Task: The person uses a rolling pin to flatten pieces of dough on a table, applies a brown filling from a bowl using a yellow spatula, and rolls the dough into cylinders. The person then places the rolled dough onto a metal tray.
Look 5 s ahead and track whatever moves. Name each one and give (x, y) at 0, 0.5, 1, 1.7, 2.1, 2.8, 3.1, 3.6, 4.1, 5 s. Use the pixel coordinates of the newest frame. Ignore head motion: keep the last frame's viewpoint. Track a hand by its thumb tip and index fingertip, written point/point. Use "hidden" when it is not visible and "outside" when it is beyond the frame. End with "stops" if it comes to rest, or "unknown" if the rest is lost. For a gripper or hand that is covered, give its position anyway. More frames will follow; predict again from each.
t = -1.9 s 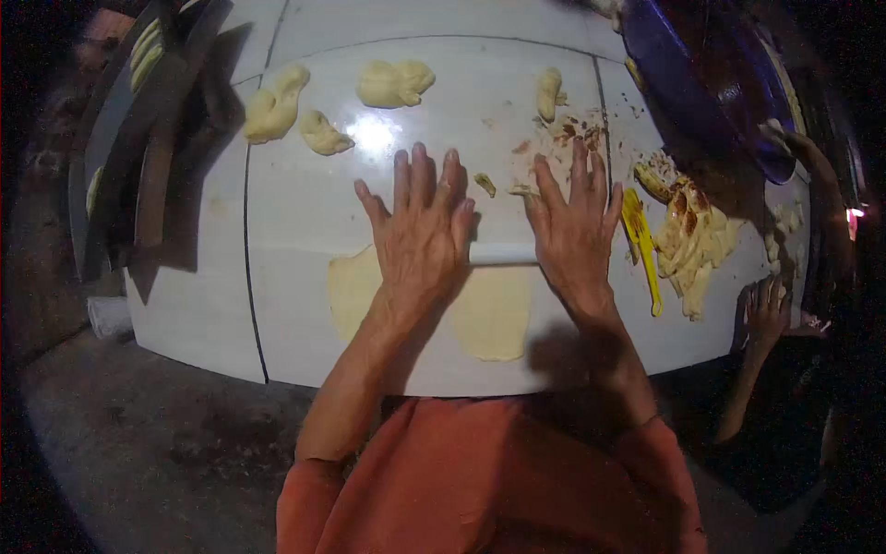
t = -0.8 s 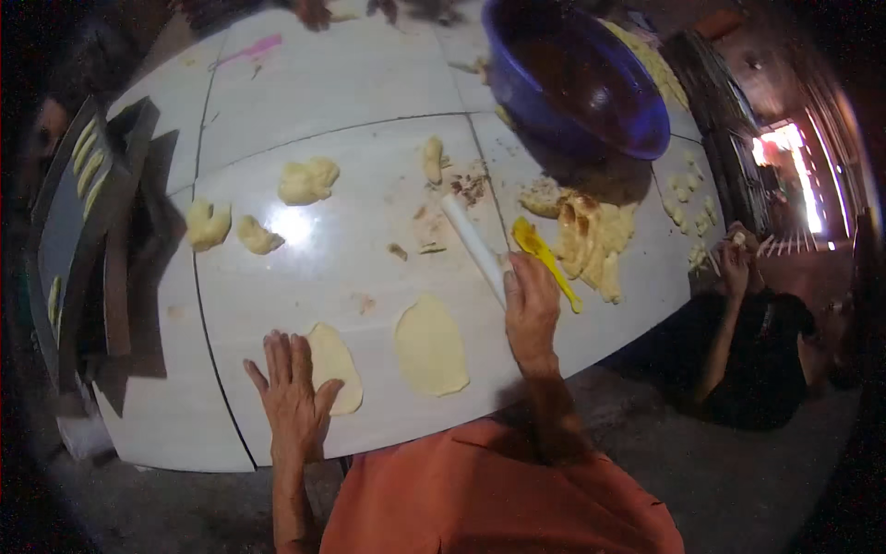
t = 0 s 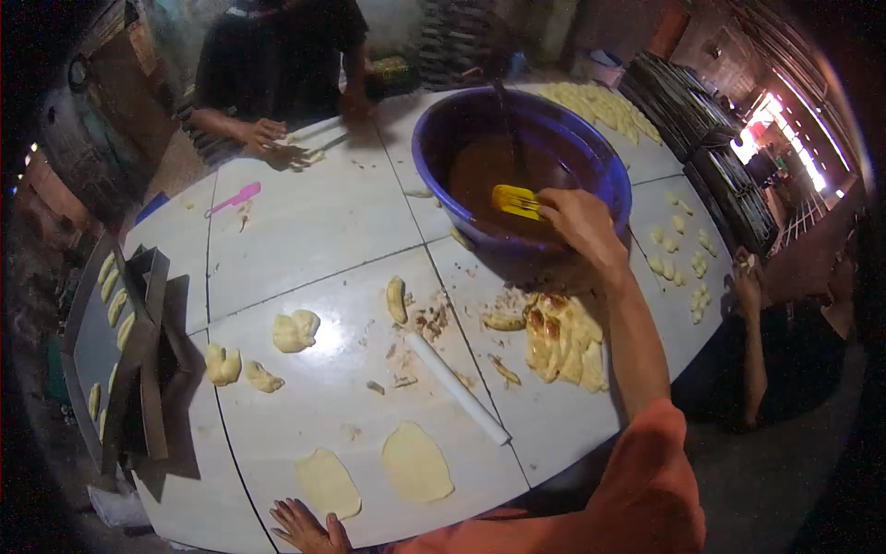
yellow spatula: (526, 205) (511, 224) (530, 220) (442, 466) (430, 469) (462, 452) (529, 269) (509, 224) (524, 218) (345, 487)
right hand: (544, 208)/(542, 198) (519, 220)/(513, 215) (536, 215)/(530, 217) (471, 455)/(468, 445) (468, 460)/(454, 453) (486, 452)/(482, 437) (545, 280)/(543, 269) (519, 226)/(513, 217) (532, 214)/(529, 219) (380, 481)/(367, 470)

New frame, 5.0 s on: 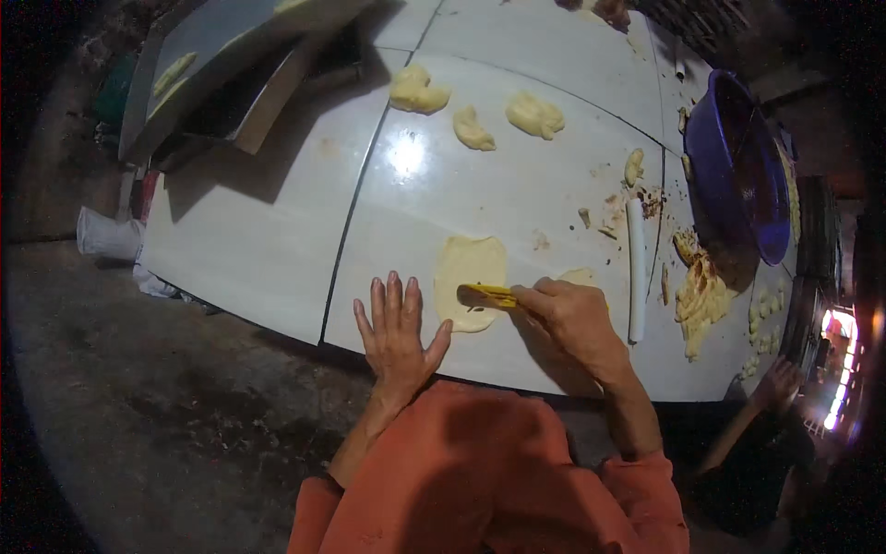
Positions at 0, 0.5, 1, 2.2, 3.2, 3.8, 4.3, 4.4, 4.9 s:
yellow spatula: (498, 296) (501, 310) (521, 303) (698, 292) (696, 303) stops
pale filled dough piece: (576, 278) (576, 278) (576, 278) (576, 278) (576, 278) (576, 278) (569, 309) (574, 309) (574, 301)
banana slice: (606, 233) (606, 233) (606, 233) (606, 233) (563, 331) (556, 332) (556, 333) (556, 333) hidden
left hand: (444, 320)/(410, 276) (498, 350)/(497, 297) (466, 354)/(461, 300) (485, 308)/(499, 283) (541, 335)/(551, 326) (544, 335)/(552, 324) (536, 352)/(543, 344) (538, 345)/(543, 337) (535, 330)/(548, 315)
right hand: (527, 311)/(521, 291) (517, 325)/(523, 315) (535, 322)/(539, 308) (692, 300)/(705, 296) (565, 340)/(570, 325) (563, 341)/(563, 329) (561, 354)/(568, 344) (570, 350)/(576, 339) (573, 337)/(579, 315)

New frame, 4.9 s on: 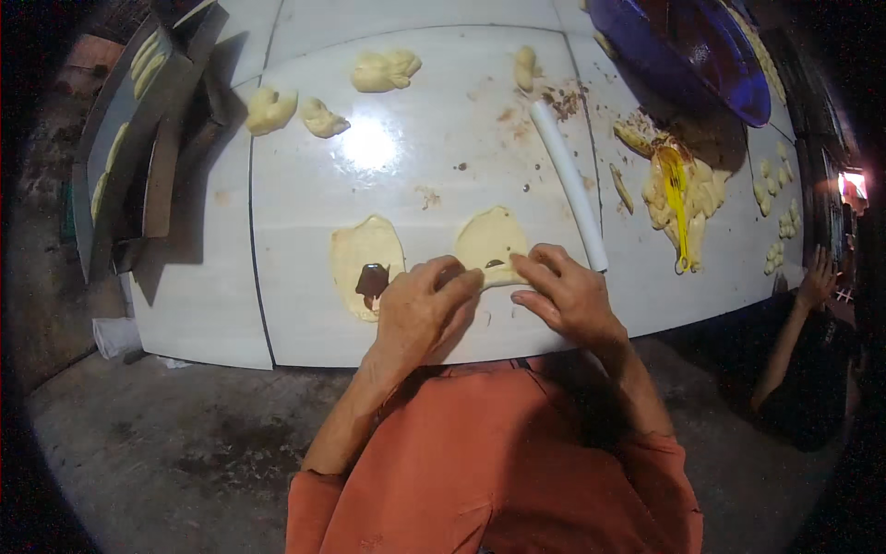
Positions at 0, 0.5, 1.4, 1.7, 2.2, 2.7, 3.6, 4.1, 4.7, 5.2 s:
pale filled dough piece: (491, 251) (490, 248) (494, 235) (495, 228) (491, 213) (504, 246) (506, 267) stops
banana slice: (604, 44) (604, 44) (604, 44) (604, 44) (604, 44) (604, 44) (604, 72) (604, 86) (606, 84) (617, 98)
left hand: (466, 296)/(473, 274) (461, 274)/(461, 259) (466, 264)/(476, 233) (456, 248)/(471, 221) (464, 225)/(472, 199) (454, 257)/(473, 237) (430, 298)/(428, 266) (443, 303)/(445, 268) (421, 307)/(423, 275) (363, 309)/(357, 283)
right hand: (521, 288)/(518, 261) (519, 257)/(527, 249) (519, 253)/(520, 219) (519, 246)/(518, 215) (515, 225)/(513, 193) (523, 258)/(526, 245) (604, 85)/(601, 77) (610, 97)/(616, 88) (613, 79)/(614, 70) (626, 91)/(624, 89)

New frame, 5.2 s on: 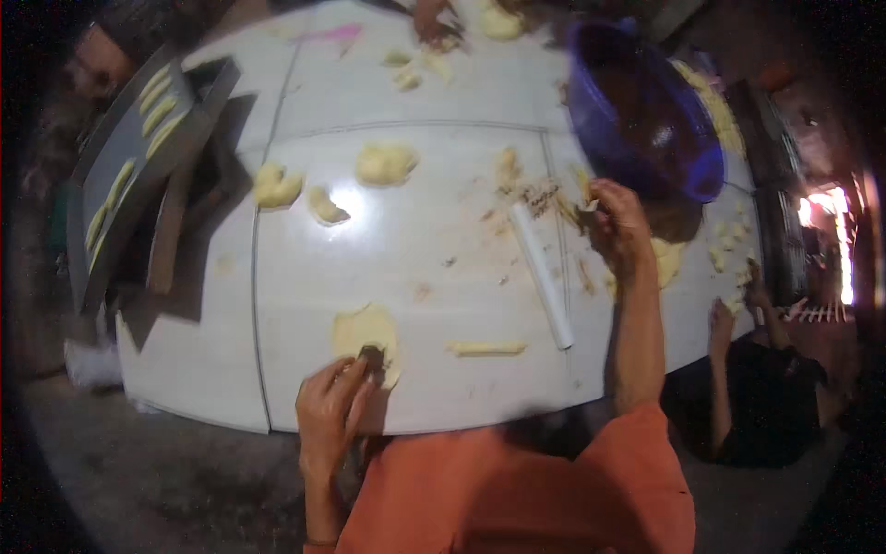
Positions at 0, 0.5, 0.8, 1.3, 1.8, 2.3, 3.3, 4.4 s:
pale filled dough piece: (367, 346) (367, 346) (367, 346) (370, 346) (369, 340) (369, 337) (366, 326) (362, 317)
banana slice: (588, 194) (379, 372) (385, 370) (386, 366) hidden hidden hidden hidden
left hand: (364, 381)/(361, 358) (350, 391)/(344, 379) (376, 399)/(368, 393) (376, 389)/(376, 380) (350, 360)/(350, 350) (360, 363)/(356, 354) (362, 355)/(359, 337) (356, 334)/(358, 315)
right hand: (597, 188)/(596, 183) (400, 366)/(395, 361) (404, 370)/(403, 357) (417, 386)/(414, 371) (415, 351)/(411, 341) (401, 356)/(409, 348) (399, 348)/(404, 332) (403, 330)/(395, 310)

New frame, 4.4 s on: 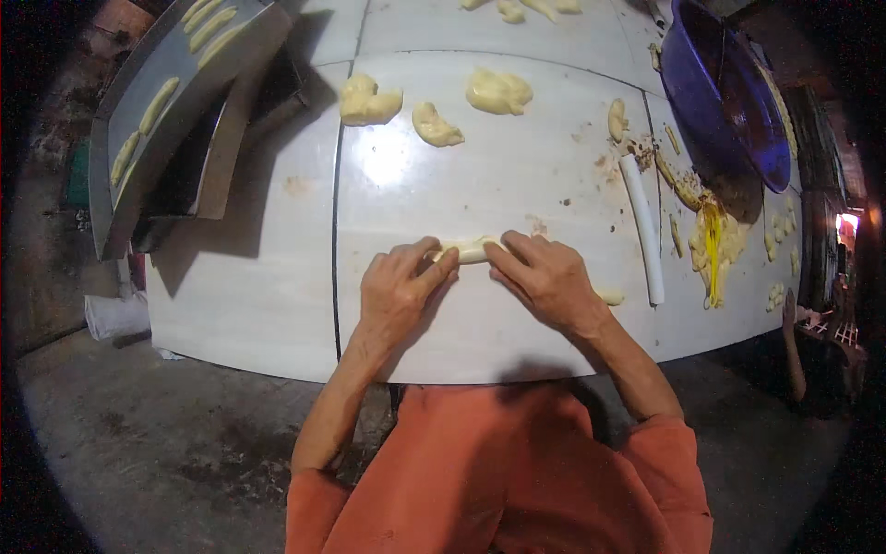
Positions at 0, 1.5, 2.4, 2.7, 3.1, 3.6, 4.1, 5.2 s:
pale filled dough piece: (606, 296) (598, 291) (181, 164) (115, 127) (146, 126) (122, 132) stops
pale filled dough piece: (468, 252) (590, 275) (196, 144) (119, 116) (146, 119) (118, 131) stops
left hand: (446, 273)/(454, 251) (549, 288)/(560, 273) (168, 193)/(160, 171) (101, 148)/(102, 139) (133, 141)/(135, 140) (108, 170)/(98, 145) (116, 256)/(109, 240) (398, 281)/(395, 241)
right hand: (501, 270)/(496, 247) (609, 295)/(613, 264) (231, 131)/(223, 100) (130, 103)/(128, 91) (151, 104)/(147, 105) (117, 139)/(115, 135) (530, 312)/(562, 288) (734, 219)/(729, 221)

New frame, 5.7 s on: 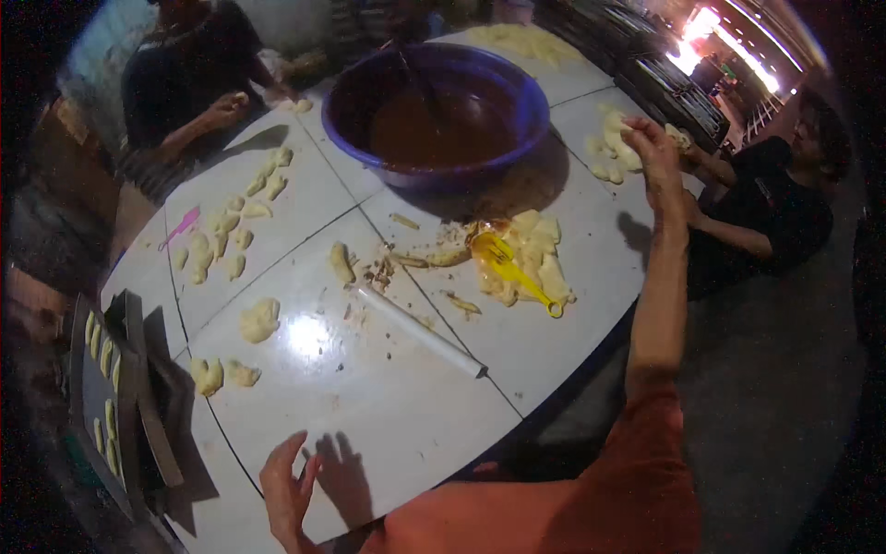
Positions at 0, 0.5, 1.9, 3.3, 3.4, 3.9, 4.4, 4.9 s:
white rolling pin: (422, 332) (422, 332) (422, 332) (320, 422) (311, 427) (351, 467) (343, 462) (298, 421)
plain pale dough piece: (623, 141) (311, 413) (332, 465) (321, 458) stops
left hand: (316, 461)/(299, 432) (310, 406)/(305, 388) (379, 497)/(340, 465) (287, 401)/(252, 379) (289, 399)/(249, 377) (347, 469)/(314, 442) (342, 467)/(307, 445) (251, 385)/(221, 365)
right hand: (626, 130)/(622, 123) (325, 402)/(317, 379) (372, 493)/(348, 452) (318, 382)/(299, 347) (317, 418)/(288, 384) (384, 463)/(356, 433) (371, 449)/(346, 418) (317, 411)/(290, 383)

